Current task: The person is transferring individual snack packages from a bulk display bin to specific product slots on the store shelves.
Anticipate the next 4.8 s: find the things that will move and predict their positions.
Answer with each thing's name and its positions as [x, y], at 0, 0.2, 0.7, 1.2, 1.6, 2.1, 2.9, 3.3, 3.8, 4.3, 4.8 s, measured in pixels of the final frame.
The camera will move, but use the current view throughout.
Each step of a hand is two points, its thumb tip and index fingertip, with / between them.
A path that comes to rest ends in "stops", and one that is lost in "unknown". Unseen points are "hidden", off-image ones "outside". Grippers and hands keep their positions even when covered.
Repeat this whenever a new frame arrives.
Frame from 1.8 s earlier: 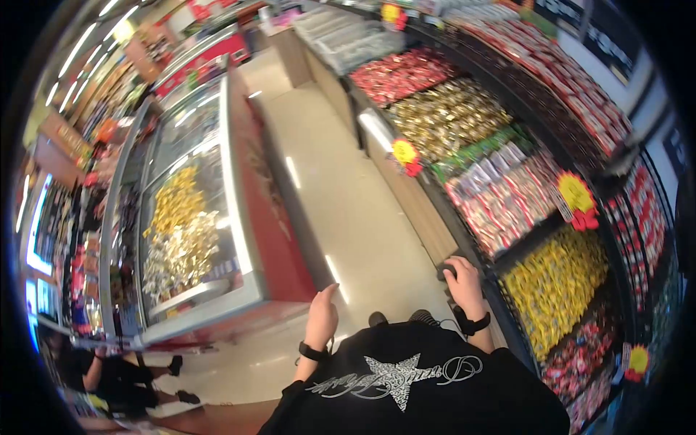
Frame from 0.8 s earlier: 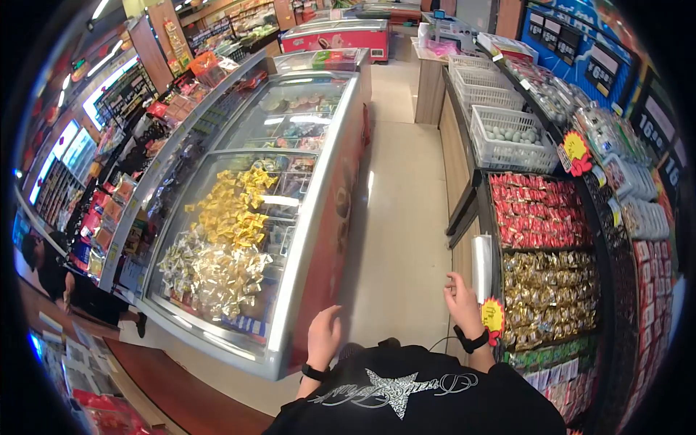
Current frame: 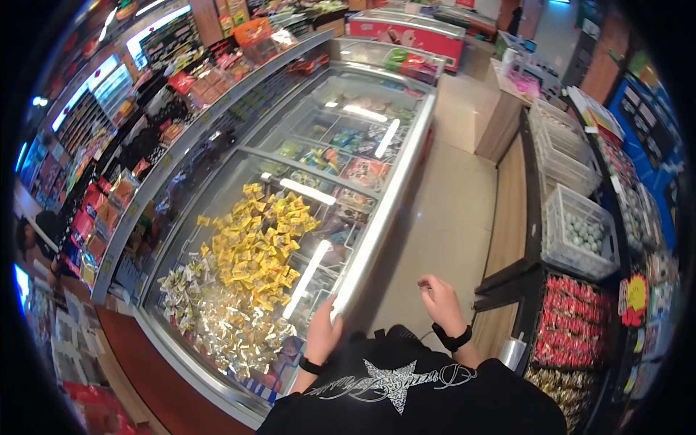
left hand: [339, 316]/[334, 296] [325, 296]/[317, 281] [317, 244]/[306, 237] [294, 249]/[287, 240] [284, 239]/[279, 232] [283, 235]/[271, 235] [285, 235]/[272, 236] [297, 226]/[285, 216] [302, 226]/[296, 217] [296, 219]/[285, 216] [285, 226]/[275, 233]
right hand: [426, 290]/[423, 284] [392, 258]/[389, 255] [332, 195]/[325, 194] [313, 215]/[304, 214] [317, 216]/[308, 214] [323, 225]/[311, 226] [318, 232]/[315, 230] [314, 207]/[311, 204] [313, 207]/[310, 205] [302, 193]/[304, 186] [300, 199]/[305, 191]

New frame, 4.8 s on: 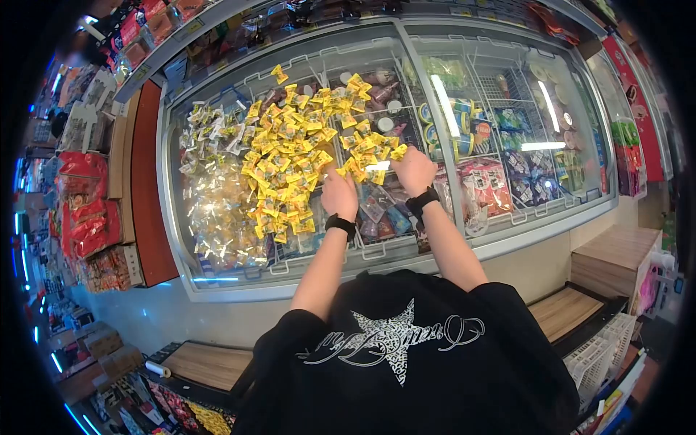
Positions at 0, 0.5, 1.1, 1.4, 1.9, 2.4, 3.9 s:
bunch of yellow snack packets: [372, 171] [366, 172] [367, 198] [350, 245] [279, 365] [267, 431] [186, 411]
left hand: [348, 175]/[332, 169] [357, 164]/[340, 159] [354, 203]/[344, 192] [348, 255]/[342, 248] [274, 370]/[272, 365] [269, 433]/[269, 430] [188, 414]/[190, 413]
right hand: [394, 162]/[409, 159] [377, 179]/[378, 173] [377, 207]/[382, 196] [350, 246]/[353, 243] [276, 364]/[277, 360] outside/[265, 431] [184, 413]/[186, 413]

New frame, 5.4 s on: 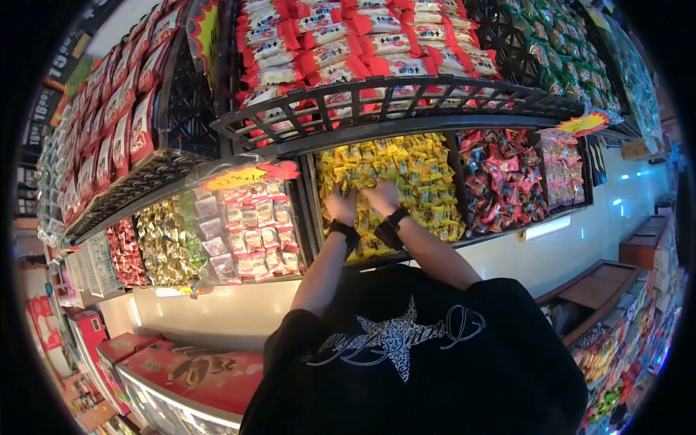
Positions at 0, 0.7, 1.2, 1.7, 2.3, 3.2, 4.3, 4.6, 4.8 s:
bunch of yellow snack packets: [360, 185] [367, 187] [374, 191] hidden hidden hidden hidden hidden hidden
left hand: [356, 187]/[341, 183] [354, 191]/[343, 184] [354, 198]/[341, 194] [372, 212]/[363, 203] [370, 210]/[364, 200] [364, 215]/[349, 212] [358, 216]/[358, 206] [359, 206]/[361, 192] [361, 206]/[359, 193]
right hand: [360, 192]/[372, 185] [377, 187]/[394, 189] [386, 182]/[408, 171] [394, 191]/[410, 191] [389, 197]/[399, 201] [388, 207]/[403, 194] [381, 193]/[377, 175] [382, 197]/[378, 179] [392, 200]/[394, 181]

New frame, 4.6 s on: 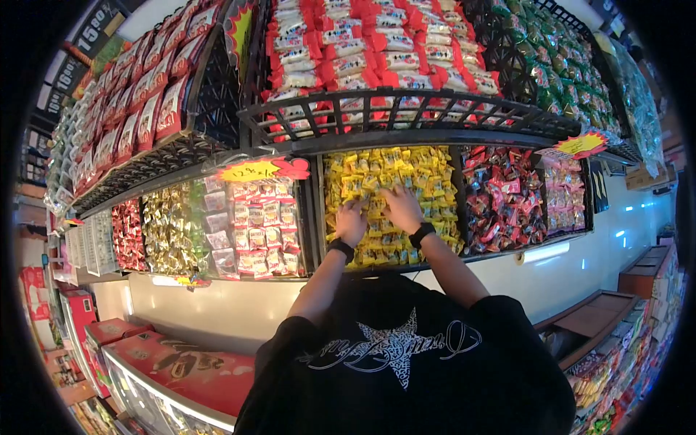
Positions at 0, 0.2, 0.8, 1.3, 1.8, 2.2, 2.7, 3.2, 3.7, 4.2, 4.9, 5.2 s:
left hand: [363, 215]/[366, 202] [364, 216]/[364, 203] [351, 255]/[347, 245] [265, 365]/[256, 359] outside outside [195, 430]/[194, 430] [173, 419]/[173, 420] [175, 432]/[175, 433] outside [180, 434]/outside [183, 434]/outside
right hand: [385, 208]/[383, 190] [395, 211]/[398, 193] [394, 237]/[395, 222] [333, 286]/[329, 279] [243, 393]/[238, 388] [219, 419]/[216, 416] [156, 386]/[154, 384] [152, 377]/[151, 374] [145, 402]/[144, 401] [157, 425]/[156, 425] outside [175, 433]/outside

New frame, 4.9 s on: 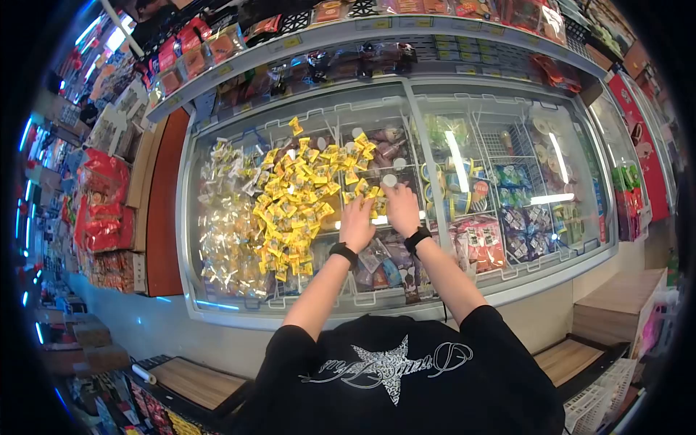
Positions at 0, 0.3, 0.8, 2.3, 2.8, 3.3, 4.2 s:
bunch of yellow snack packets: hidden [378, 206] [367, 216] [333, 185] [324, 182] [326, 173] [360, 220]
left hand: [371, 222]/[370, 200] [366, 223]/[368, 211] [368, 230]/[362, 215] [332, 187]/[324, 195] [319, 185]/[308, 181] [326, 171]/[312, 166] [346, 226]/[335, 223]
right hand: [392, 200]/[386, 185] [401, 204]/[401, 191] [381, 216]/[382, 209] [350, 173]/[356, 173] [332, 182]/[345, 178] [333, 188]/[338, 185] [368, 227]/[375, 225]

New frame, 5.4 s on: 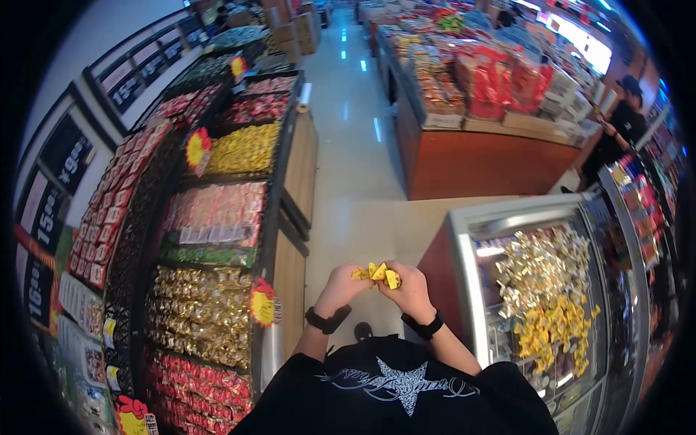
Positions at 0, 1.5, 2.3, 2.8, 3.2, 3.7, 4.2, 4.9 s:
bunch of yellow snack packets: [377, 275] [313, 142] [265, 140] [262, 157] stops
left hand: [370, 281]/[368, 276] [307, 144]/[309, 149] [263, 143]/[265, 147] [263, 157]/[264, 166] [266, 159]/[263, 169] [264, 160]/[264, 170] [262, 161]/[263, 170] [266, 159]/[261, 160]
right hand: [380, 282]/[385, 267] [312, 137]/[314, 140] [264, 137]/[265, 140] [260, 152]/[266, 154] [262, 154]/[265, 153] [266, 155]/[271, 154] [265, 146]/[270, 147] [266, 154]/[268, 154]

